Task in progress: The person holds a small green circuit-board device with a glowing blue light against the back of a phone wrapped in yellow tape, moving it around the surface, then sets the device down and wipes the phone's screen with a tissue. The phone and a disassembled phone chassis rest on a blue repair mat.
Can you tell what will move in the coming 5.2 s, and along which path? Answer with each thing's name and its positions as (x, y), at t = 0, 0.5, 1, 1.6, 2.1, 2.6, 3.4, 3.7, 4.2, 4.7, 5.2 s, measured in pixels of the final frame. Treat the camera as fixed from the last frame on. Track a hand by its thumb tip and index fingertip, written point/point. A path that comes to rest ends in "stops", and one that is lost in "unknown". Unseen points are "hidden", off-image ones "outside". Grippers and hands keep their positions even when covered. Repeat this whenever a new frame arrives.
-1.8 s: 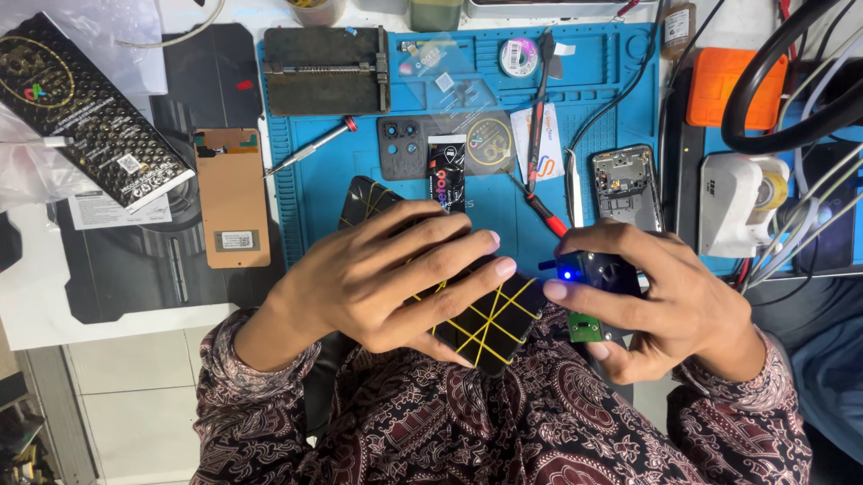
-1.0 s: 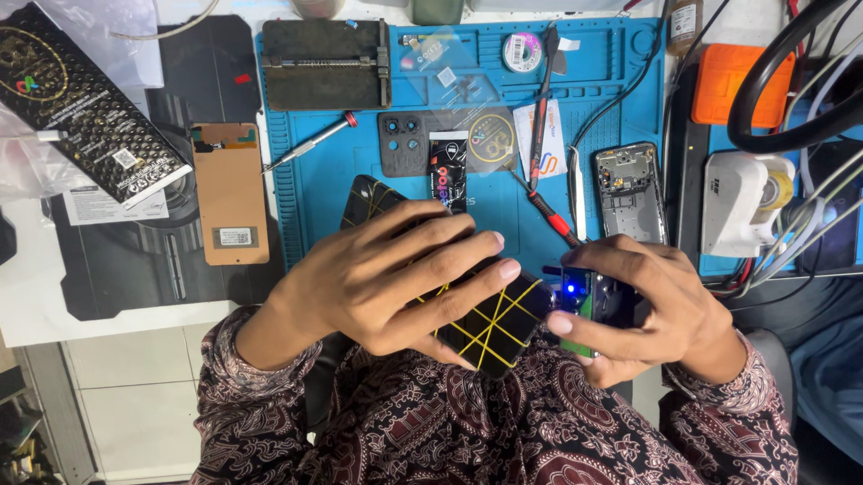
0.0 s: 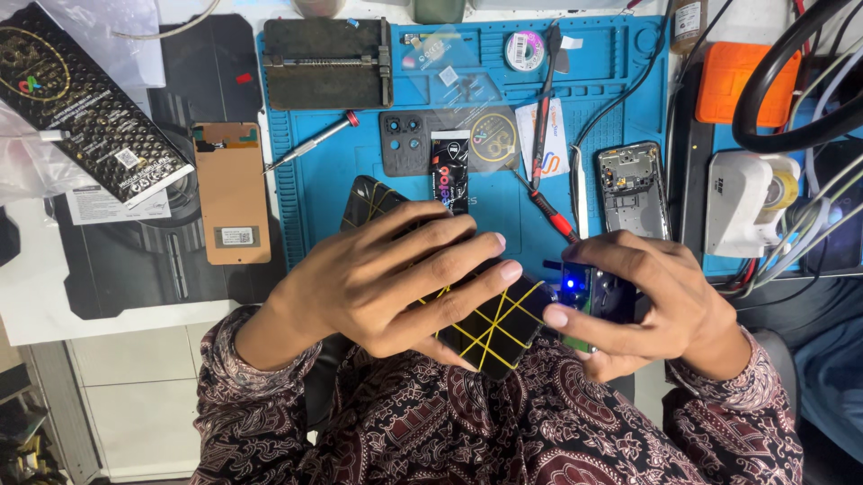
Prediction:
black phone wrapped in yellow bands: (446, 276) (417, 325) (429, 327) (423, 332) (424, 339) (416, 342) (410, 343) (412, 344) (417, 351) stops
small fan device with green circuit board and blue light: (597, 303) (554, 347) (544, 340) (538, 359) (540, 358) (533, 363) (530, 363) (533, 377) (537, 363) (537, 367) (539, 384)
left hand: (482, 374)/(515, 266) (447, 417)/(468, 325) (454, 411)/(476, 329) (447, 409)/(468, 331) (449, 418)/(472, 341) (439, 419)/(462, 346) (438, 427)/(461, 353) (436, 428)/(462, 355) (441, 432)/(467, 359) stops
right hand: (585, 343)/(555, 307) (541, 380)/(513, 355) (544, 369)/(515, 334) (532, 390)/(504, 365) (535, 386)/(509, 357) (527, 390)/(501, 358) (525, 392)/(500, 358) (522, 404)/(500, 380) (525, 389)/(501, 362) (521, 398)/(501, 364) (521, 417)/(504, 392)

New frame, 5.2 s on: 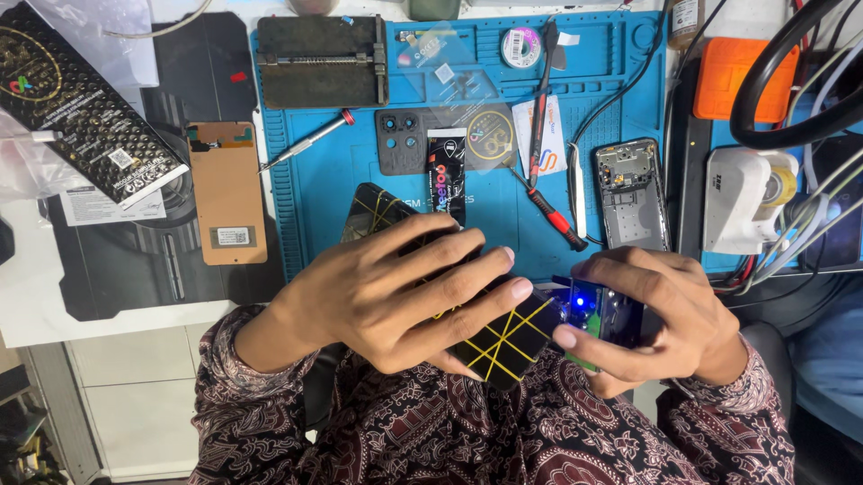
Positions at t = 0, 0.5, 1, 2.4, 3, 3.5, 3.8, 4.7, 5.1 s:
black phone wrapped in yellow bands: (453, 286) (457, 283) (454, 285) (451, 288) (459, 298) (466, 300) (469, 301) (481, 314) (488, 302)
small fan device with green circuit board and blue light: (604, 321) (608, 308) (599, 314) (588, 307) (585, 314) (610, 340) (606, 361) (611, 378) (698, 358)
left hand: (486, 381)/(522, 286) (484, 381)/(523, 288) (484, 379)/(518, 288) (474, 366)/(505, 287) (485, 367)/(513, 302) (497, 364)/(522, 310) (498, 364)/(523, 311) (505, 373)/(532, 326) (514, 336)/(545, 327)
right hand: (579, 362)/(561, 330) (584, 334)/(564, 311) (574, 348)/(552, 327) (566, 331)/(541, 321) (575, 334)/(540, 307) (619, 376)/(590, 333) (624, 389)/(604, 334) (636, 403)/(617, 361) (696, 403)/(737, 312)

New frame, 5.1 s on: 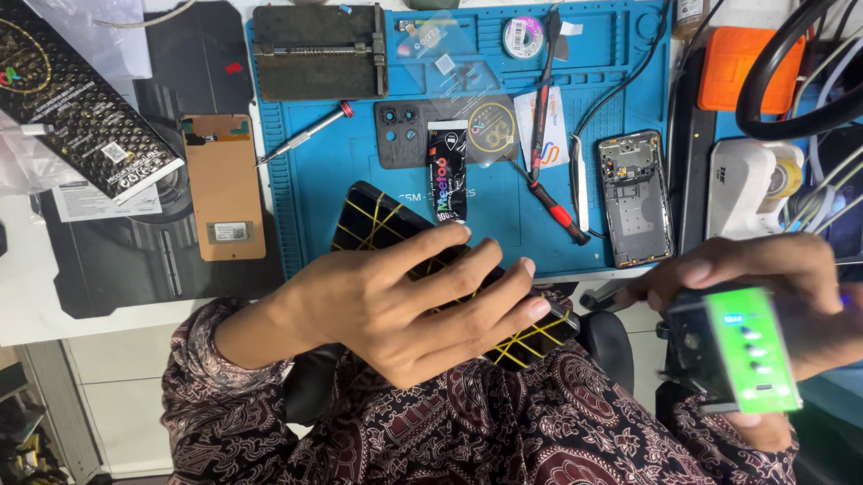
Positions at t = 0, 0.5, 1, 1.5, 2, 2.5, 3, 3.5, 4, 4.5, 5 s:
black phone wrapped in yellow bands: (456, 278) (440, 252) (460, 238) (451, 240) (437, 221) (430, 221) (425, 228) (434, 240) (441, 246) (458, 271) (385, 215)
small fan device with green circuit board and blue light: (728, 350) (652, 333) (616, 313) (598, 309) (542, 297) (560, 276) (563, 288) (567, 286) (598, 264) (599, 248) (602, 239)
black Meetoo glue tube: (448, 170) (448, 170) (448, 170) (448, 170) (448, 170) (448, 170) (448, 170) (448, 170) (448, 170) (448, 170) (400, 135)
left hand: (489, 321)/(526, 309) (483, 321)/(512, 249) (485, 291)/(527, 226) (475, 280)/(517, 221) (453, 256)/(478, 203) (461, 252)/(482, 194) (465, 263)/(476, 206) (469, 283)/(483, 225) (482, 284)/(494, 222) (504, 308)/(507, 240) (440, 242)/(430, 175)
right hand: (723, 409)/(785, 287) (594, 358)/(746, 294) (570, 349)/(645, 289) (536, 357)/(616, 307) (502, 327)/(563, 271) (508, 315)/(579, 249) (513, 322)/(586, 261) (521, 315)/(595, 253) (545, 298)/(648, 239) (553, 289)/(663, 221) (555, 279)/(669, 208)

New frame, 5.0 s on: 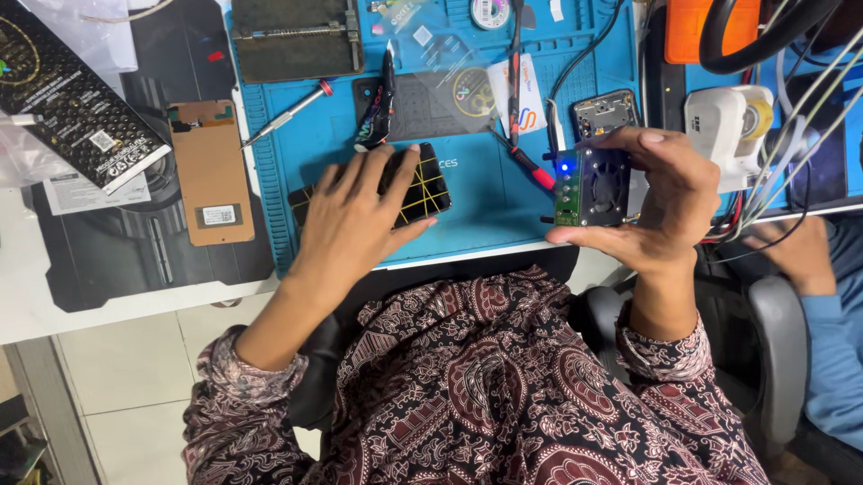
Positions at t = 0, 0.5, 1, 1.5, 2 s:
black phone wrapped in yellow bands: (371, 197) (421, 232) (436, 213) (432, 214) (429, 213)
small fan device with green circuit board and blue light: (591, 187) (592, 182) (591, 164) (572, 169) (570, 178)
left hand: (430, 221)/(412, 150) (477, 262)/(467, 185) (487, 246)/(485, 176) (488, 250)/(469, 171) (494, 240)/(483, 173)
right hand: (549, 240)/(654, 140) (551, 239)/(659, 135) (566, 219)/(649, 112) (565, 206)/(619, 128) (550, 214)/(620, 149)

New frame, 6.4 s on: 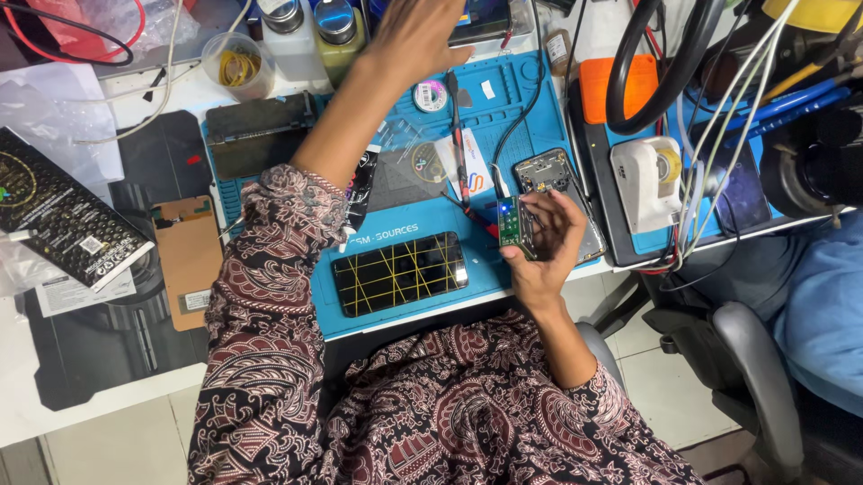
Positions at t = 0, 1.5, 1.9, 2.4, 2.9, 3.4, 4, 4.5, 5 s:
black phone wrapped in yellow bands: (401, 273) (401, 273) (401, 273) (402, 267) (411, 279) (442, 280) (395, 251) (378, 252) (363, 251)
small fan device with green circuit board and blue light: (516, 224) (514, 235) (491, 273) (523, 244) (530, 233) (547, 229) (521, 260) (434, 251) (413, 245)
right hand: (502, 254)/(555, 192) (486, 263)/(543, 195) (469, 311)/(518, 236) (492, 282)/(559, 208) (512, 276)/(576, 197) (579, 236)/(563, 193) (483, 322)/(546, 211) (414, 340)/(484, 164) (479, 57)/outside

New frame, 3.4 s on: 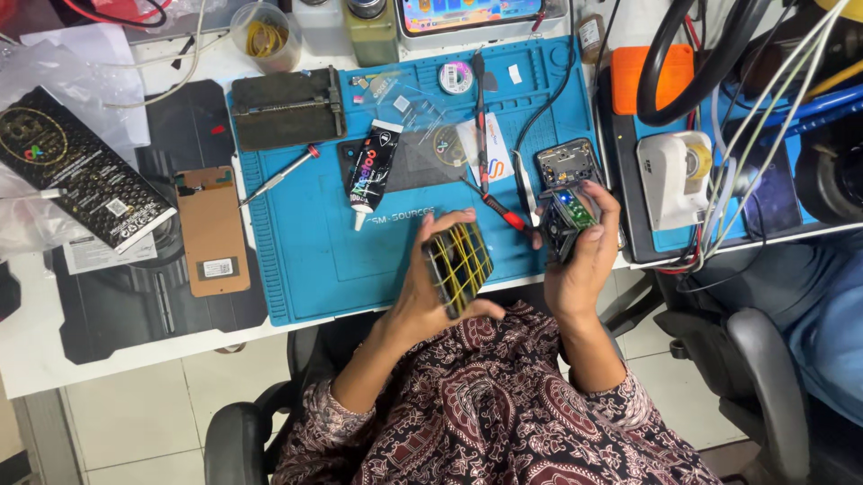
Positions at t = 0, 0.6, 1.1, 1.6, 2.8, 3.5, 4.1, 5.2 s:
black phone wrapped in yellow bands: (457, 265) (413, 233) (397, 232) (381, 231) (391, 229) (392, 229) (389, 228) (382, 226)
small fan device with green circuit board and blue light: (568, 221) (540, 249) (453, 235) (432, 229) (440, 228) (441, 226) (438, 226) (433, 224)
left hand: (499, 322)/(426, 222) (402, 234)/(417, 165) (426, 274)/(395, 149) (392, 242)/(389, 162) (401, 236)/(401, 166) (401, 234)/(402, 164) (403, 236)/(400, 163) (395, 232)/(392, 167)
right hand: (600, 230)/(586, 185) (497, 309)/(569, 202) (427, 321)/(511, 149) (511, 42)/outside (516, 41)/outside (518, 29)/outside (502, 169)/(517, 151) (508, 232)/(511, 234)

